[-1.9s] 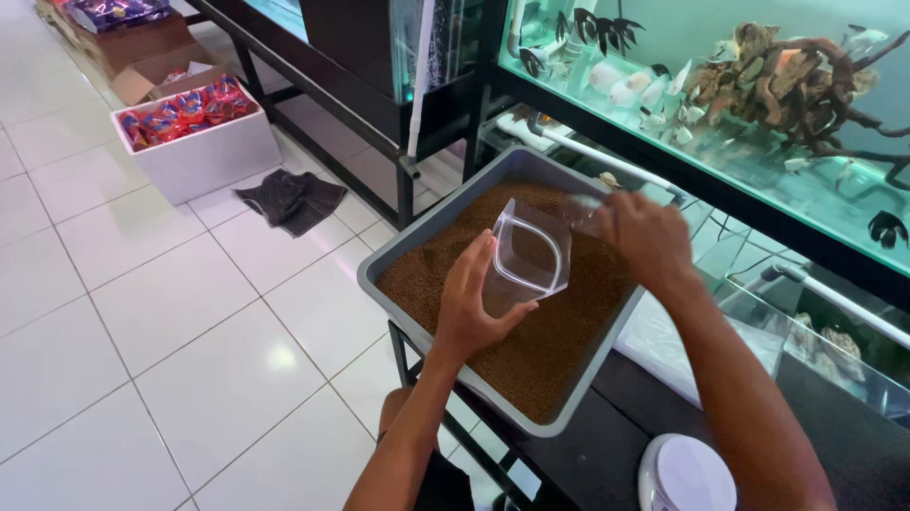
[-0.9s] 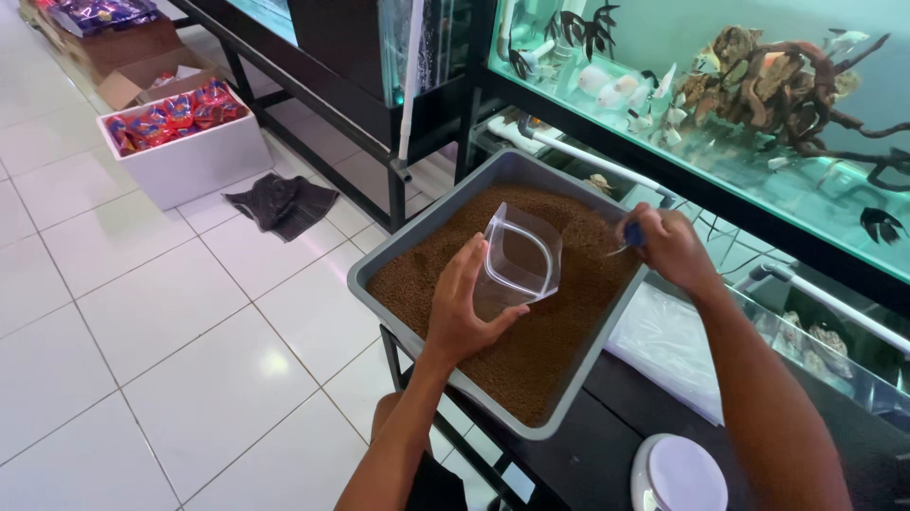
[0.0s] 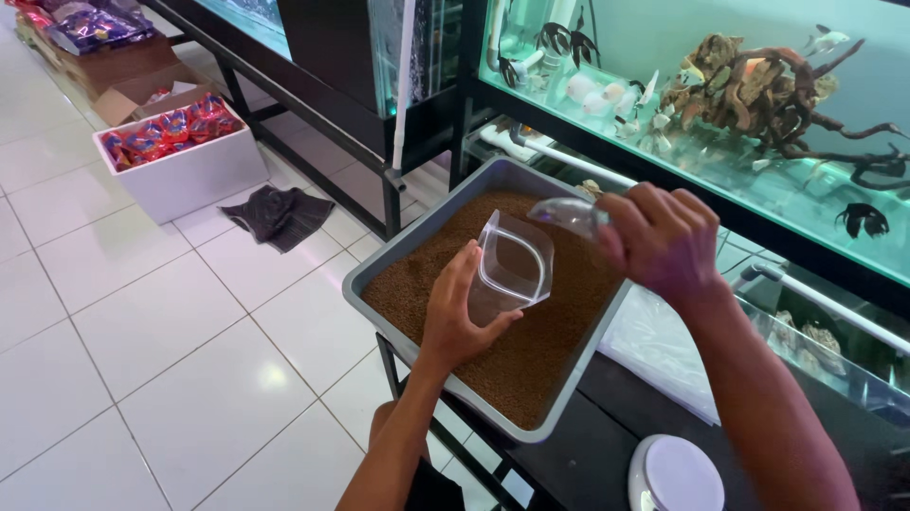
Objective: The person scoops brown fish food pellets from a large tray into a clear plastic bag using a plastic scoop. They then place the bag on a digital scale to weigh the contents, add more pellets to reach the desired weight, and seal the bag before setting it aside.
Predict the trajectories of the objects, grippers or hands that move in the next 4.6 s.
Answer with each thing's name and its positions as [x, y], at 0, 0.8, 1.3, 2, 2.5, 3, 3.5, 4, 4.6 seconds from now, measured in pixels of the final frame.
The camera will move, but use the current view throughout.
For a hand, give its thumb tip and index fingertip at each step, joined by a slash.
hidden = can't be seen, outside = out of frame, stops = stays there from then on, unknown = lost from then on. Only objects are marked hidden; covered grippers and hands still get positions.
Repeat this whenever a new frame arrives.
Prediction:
clear plastic scoop with blue handle: [572, 217] [527, 334] [606, 215] [578, 205] [504, 339] [564, 284] [580, 219] [582, 205] [507, 343]
right hand: [599, 230]/[606, 208] [522, 321]/[536, 338] [645, 185]/[621, 214] [608, 207]/[606, 192] [500, 343]/[516, 341] [564, 264]/[567, 289] [614, 180]/[597, 221] [613, 199]/[614, 190] [502, 341]/[520, 348]

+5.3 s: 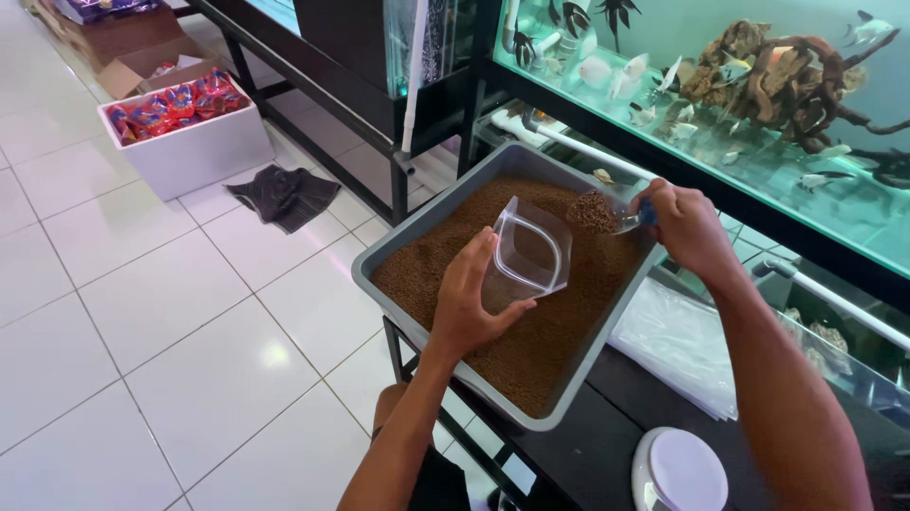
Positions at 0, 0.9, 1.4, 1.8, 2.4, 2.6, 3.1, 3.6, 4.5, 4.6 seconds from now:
clear plastic scoop with blue handle: [609, 214] [578, 264] [533, 312] [602, 232] [552, 235] [594, 202] [514, 333] [564, 278] [586, 203] [605, 187]
right hand: [656, 182]/[629, 210] [584, 254]/[602, 255] [522, 310]/[541, 325] [626, 196]/[614, 235] [575, 215]/[585, 221] [625, 205]/[623, 184] [509, 335]/[525, 339] [571, 254]/[572, 282] [613, 213]/[619, 190] [631, 189]/[635, 175]

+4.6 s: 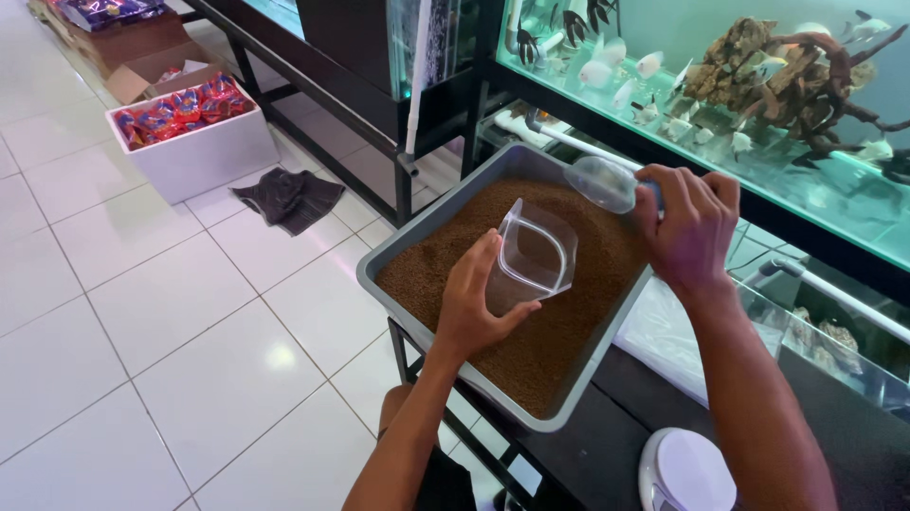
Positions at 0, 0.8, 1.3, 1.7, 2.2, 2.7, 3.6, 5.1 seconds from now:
clear plastic scoop with blue handle: [609, 186] [564, 295] [604, 199] [579, 214] [526, 338] [571, 292] [581, 201] [603, 199]
right hand: [635, 188]/[639, 174] [571, 289]/[580, 294] [653, 166]/[626, 197] [605, 211]/[604, 193] [521, 337]/[544, 347] [571, 270]/[577, 297] [608, 196]/[615, 187] [651, 159]/[625, 192]

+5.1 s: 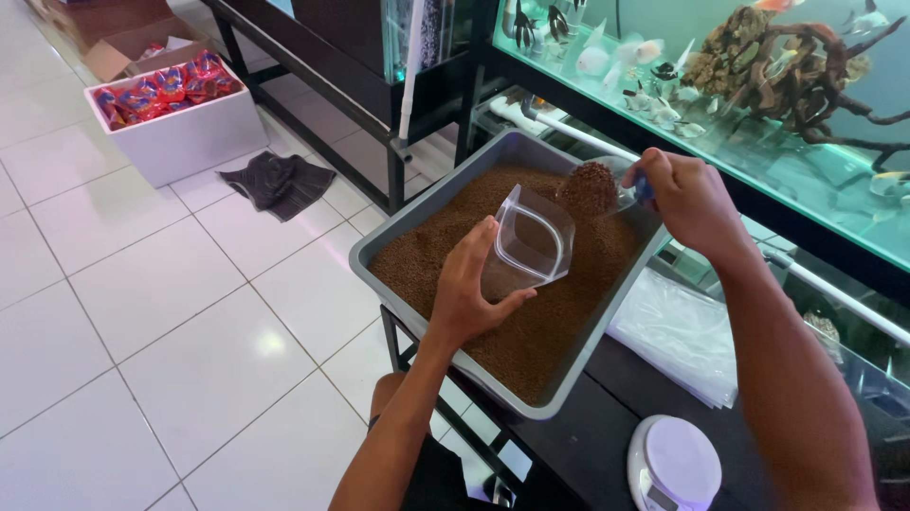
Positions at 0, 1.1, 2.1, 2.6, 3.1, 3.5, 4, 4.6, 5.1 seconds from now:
clear plastic bag: [526, 248] [524, 245] [528, 250] [526, 248] [521, 248] [507, 246] [498, 245] [512, 250] [515, 248]
clear plastic scoop with blue handle: [601, 189] [509, 335] [558, 219] [590, 211] [504, 330] [506, 324] [520, 316] [597, 212] [564, 205]
left hand: [536, 295]/[493, 223] [533, 292]/[490, 220] [536, 295]/[495, 224] [536, 295]/[491, 223] [531, 293]/[485, 219] [520, 286]/[469, 217] [518, 285]/[461, 220] [525, 295]/[477, 222] [522, 293]/[480, 223]
right hand: [651, 148]/[623, 182] [501, 332]/[521, 343] [594, 188]/[601, 218] [602, 210]/[614, 203] [501, 330]/[519, 342] [500, 323]/[522, 341] [521, 301]/[531, 328] [627, 171]/[612, 209] [592, 207]/[591, 205]

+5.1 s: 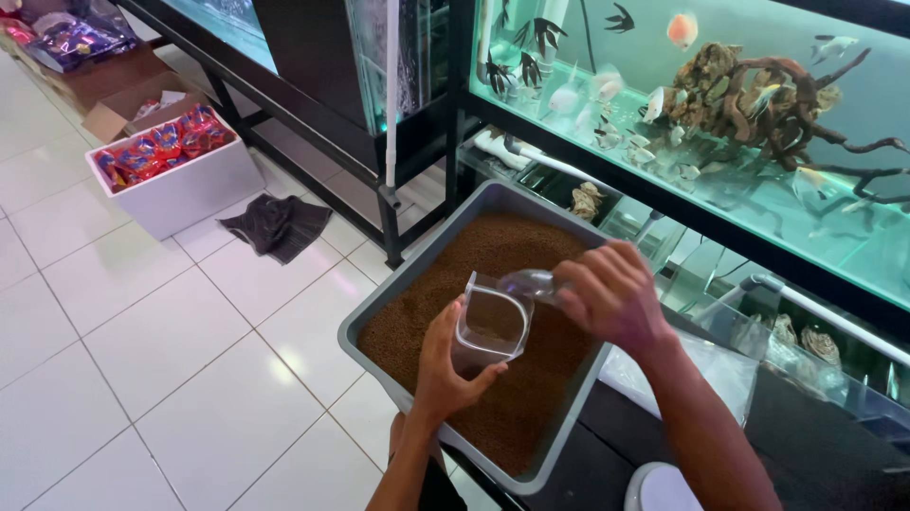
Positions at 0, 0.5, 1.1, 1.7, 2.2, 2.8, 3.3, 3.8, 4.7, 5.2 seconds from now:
clear plastic scoop with blue handle: [535, 287] [524, 305] [547, 325] [528, 271] [552, 269] [496, 402] [566, 299] [512, 284] [492, 394] [544, 325]
right hand: [559, 291]/[562, 282] [522, 314]/[525, 301] [540, 303]/[541, 322] [552, 240]/[559, 267] [576, 279]/[576, 258] [493, 410]/[515, 412] [573, 271]/[577, 302] [528, 257]/[541, 275] [482, 400]/[505, 396] [539, 300]/[548, 328]

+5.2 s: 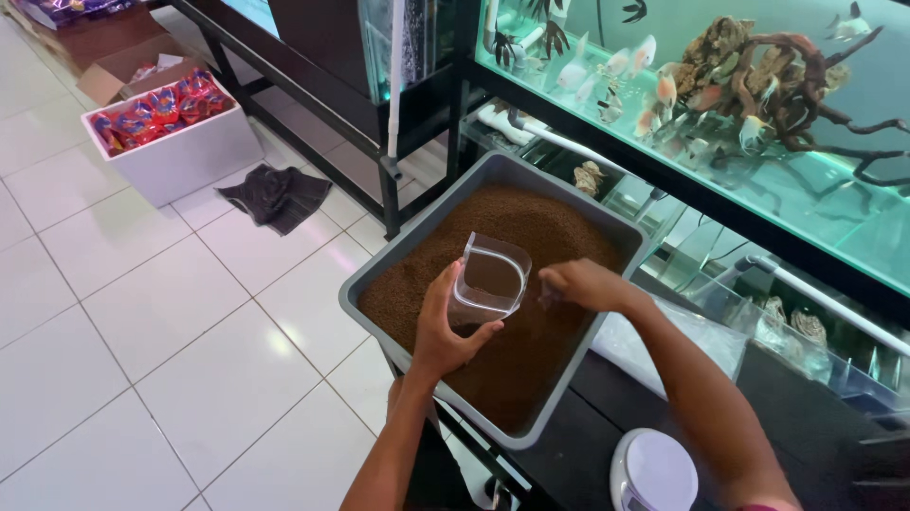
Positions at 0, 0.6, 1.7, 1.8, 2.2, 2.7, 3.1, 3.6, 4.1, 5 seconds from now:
clear plastic scoop with blue handle: [542, 295] [527, 246] [503, 351] [512, 342] [561, 241] [518, 250] [555, 221] [493, 368] [545, 285] [527, 241]
right hand: [537, 270]/[546, 299] [547, 217]/[556, 238] [492, 351]/[515, 357] [497, 334]/[516, 349] [571, 203]/[575, 240] [534, 220]/[554, 240] [583, 214]/[581, 211] [492, 374]/[508, 373] [544, 263]/[550, 290] [548, 241]/[556, 229]

